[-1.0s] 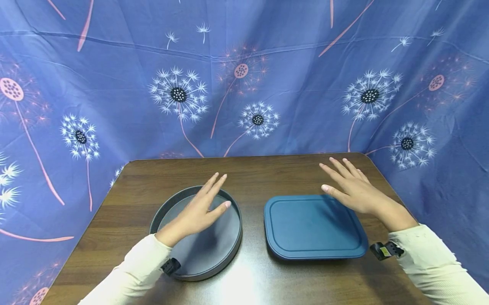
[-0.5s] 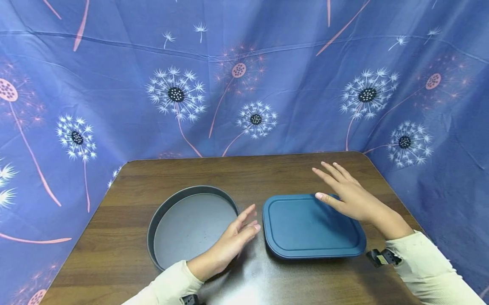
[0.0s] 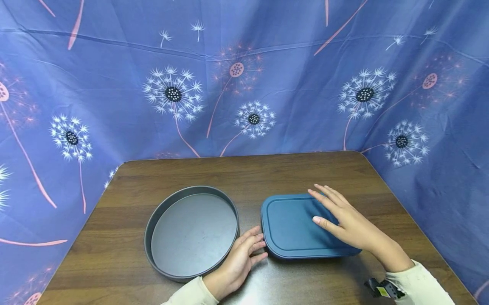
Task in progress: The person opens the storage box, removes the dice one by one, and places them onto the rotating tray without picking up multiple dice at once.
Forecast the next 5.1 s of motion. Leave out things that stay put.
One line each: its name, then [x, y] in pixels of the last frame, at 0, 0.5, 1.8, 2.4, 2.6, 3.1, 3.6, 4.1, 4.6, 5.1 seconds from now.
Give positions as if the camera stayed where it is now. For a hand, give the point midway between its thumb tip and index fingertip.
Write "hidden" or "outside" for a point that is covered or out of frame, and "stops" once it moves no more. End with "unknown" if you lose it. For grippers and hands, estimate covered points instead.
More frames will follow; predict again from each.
teal plastic box lid: [312, 225] [312, 225] [312, 224] [312, 223] [311, 223] [312, 223] [313, 222] [313, 212] [314, 193] [335, 175]
left hand: [264, 233] [267, 235] [270, 242] [272, 243] stops
right hand: [317, 206] [306, 240] [305, 252] [306, 250] [306, 250] [304, 248] [307, 248] [309, 229] [321, 193] [360, 166]

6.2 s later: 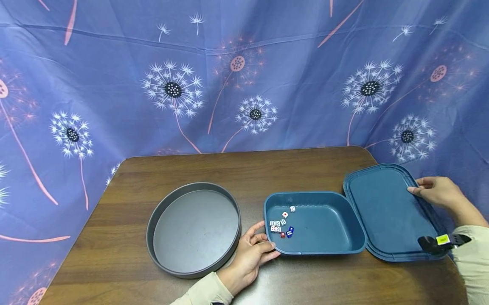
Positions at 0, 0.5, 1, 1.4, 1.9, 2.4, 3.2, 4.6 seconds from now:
left hand: [274, 237] [275, 237] [274, 236] [274, 237] [274, 237] [276, 239] [207, 196] [161, 215]

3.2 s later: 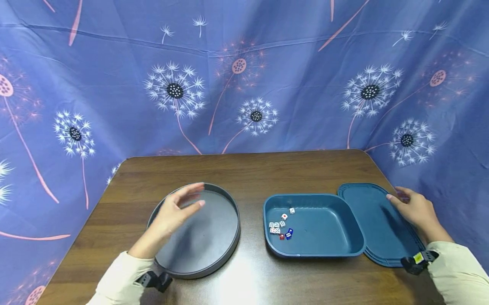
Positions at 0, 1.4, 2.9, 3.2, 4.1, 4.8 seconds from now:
left hand: [207, 196] [161, 214] [156, 220] stops
right hand: [400, 193] [374, 182] [335, 196] [304, 220] [296, 235] [298, 231]

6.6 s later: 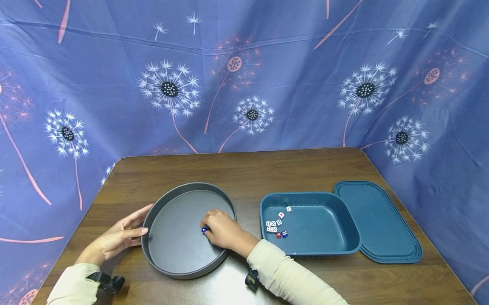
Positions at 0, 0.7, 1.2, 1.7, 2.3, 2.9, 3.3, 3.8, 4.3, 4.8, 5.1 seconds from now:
blue die: [284, 234] [284, 234] [284, 234] [284, 234] [284, 234] [284, 234] [284, 233] [284, 233] [285, 232] [283, 215] [262, 205]
right hand: [207, 233] [205, 232] [215, 219] [245, 208] [275, 219] [288, 234] [289, 239] [290, 239] [291, 237] [289, 221] [267, 210]

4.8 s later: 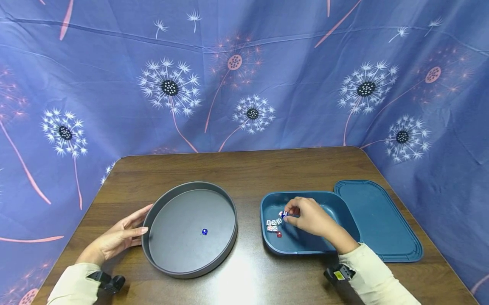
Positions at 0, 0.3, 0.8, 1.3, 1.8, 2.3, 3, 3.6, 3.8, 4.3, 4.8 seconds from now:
blue die: [284, 214] [263, 204] [225, 205] [208, 216] [209, 221] [208, 222] [210, 224] stops
right hand: [290, 220] [268, 209] [229, 209] [212, 220] [212, 225] [213, 225] [211, 221] [238, 214] [254, 214] [282, 224] [285, 236]

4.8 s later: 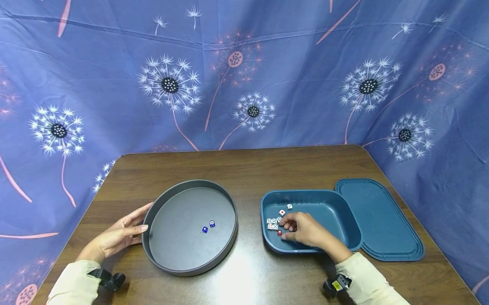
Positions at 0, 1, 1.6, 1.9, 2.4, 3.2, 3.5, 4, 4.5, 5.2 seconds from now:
red die: [280, 233] [280, 232] [281, 217] [266, 206] [229, 204] [201, 212] [201, 216] [202, 217] stops
right hand: [286, 235] [286, 236] [288, 223] [271, 212] [234, 209] [205, 216] [205, 218] [206, 220] [206, 216] [230, 206]

